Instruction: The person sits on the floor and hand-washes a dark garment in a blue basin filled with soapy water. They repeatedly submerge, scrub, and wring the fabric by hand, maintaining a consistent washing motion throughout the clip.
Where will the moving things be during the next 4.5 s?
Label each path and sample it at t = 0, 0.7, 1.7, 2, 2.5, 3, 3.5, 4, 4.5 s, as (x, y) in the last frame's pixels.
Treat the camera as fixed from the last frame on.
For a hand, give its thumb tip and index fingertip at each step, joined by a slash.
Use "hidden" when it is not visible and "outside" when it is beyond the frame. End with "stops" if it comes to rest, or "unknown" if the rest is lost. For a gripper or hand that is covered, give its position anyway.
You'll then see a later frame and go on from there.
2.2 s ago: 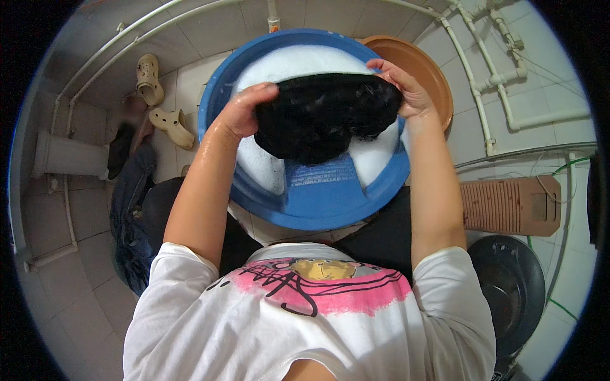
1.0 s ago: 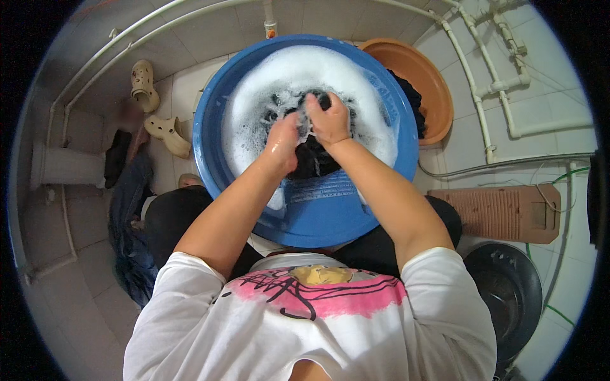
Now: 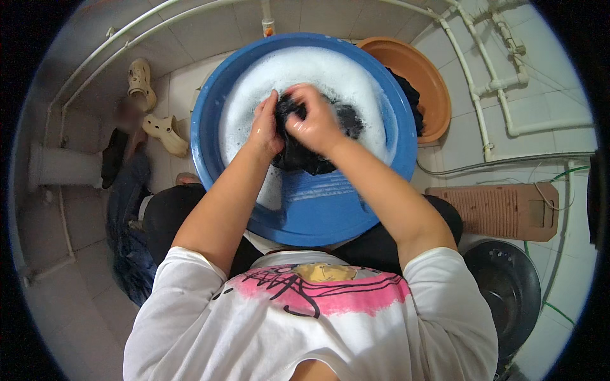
wet black garment: (307, 143) (308, 138) (313, 151) (317, 147) (310, 133) (316, 131) (304, 145) (299, 133) (308, 149)
left hand: (273, 97)/(282, 100) (289, 94)/(304, 103) (307, 116)/(314, 114) (298, 114)/(312, 118) (281, 123)/(266, 99) (290, 144)/(302, 127) (295, 137)/(298, 117) (268, 102)/(290, 115) (293, 109)/(306, 117)
right hand: (291, 121)/(296, 102) (319, 100)/(327, 103) (299, 114)/(309, 119) (291, 125)/(297, 125) (338, 124)/(355, 119) (314, 107)/(317, 93) (316, 138)/(315, 126) (268, 160)/(271, 148) (305, 107)/(310, 115)

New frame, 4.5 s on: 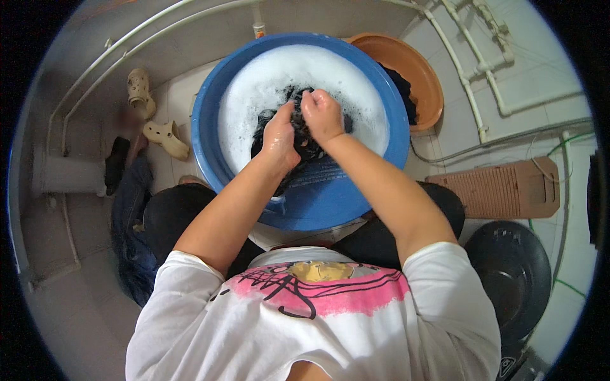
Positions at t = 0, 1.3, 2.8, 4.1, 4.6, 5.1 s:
wet black garment: (302, 138) (301, 123) (294, 131) (299, 130) (300, 138) (302, 129)
left hand: (285, 102)/(298, 109) (277, 116)/(295, 117) (291, 108)/(300, 114) (275, 105)/(289, 103) (292, 111)/(304, 113) (280, 97)/(289, 97)
right hand: (296, 98)/(301, 106) (268, 133)/(276, 133) (285, 122)/(292, 121) (331, 114)/(338, 113) (289, 109)/(297, 116) (322, 104)/(332, 104)

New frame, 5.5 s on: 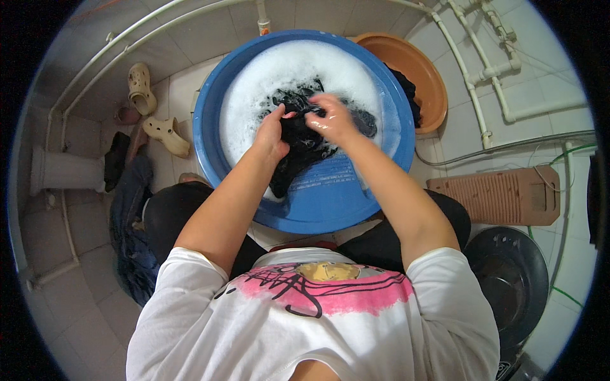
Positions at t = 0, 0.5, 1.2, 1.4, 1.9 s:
wet black garment: (301, 136) (307, 133) (306, 136) (296, 132) (293, 120)
left hand: (283, 108)/(292, 110) (299, 102)/(308, 108) (277, 103)/(297, 121) (256, 91)/(293, 102) (258, 88)/(274, 90)
right hand: (309, 118)/(314, 103) (317, 107)/(322, 101) (297, 104)/(297, 100) (266, 146)/(269, 134) (313, 111)/(305, 90)

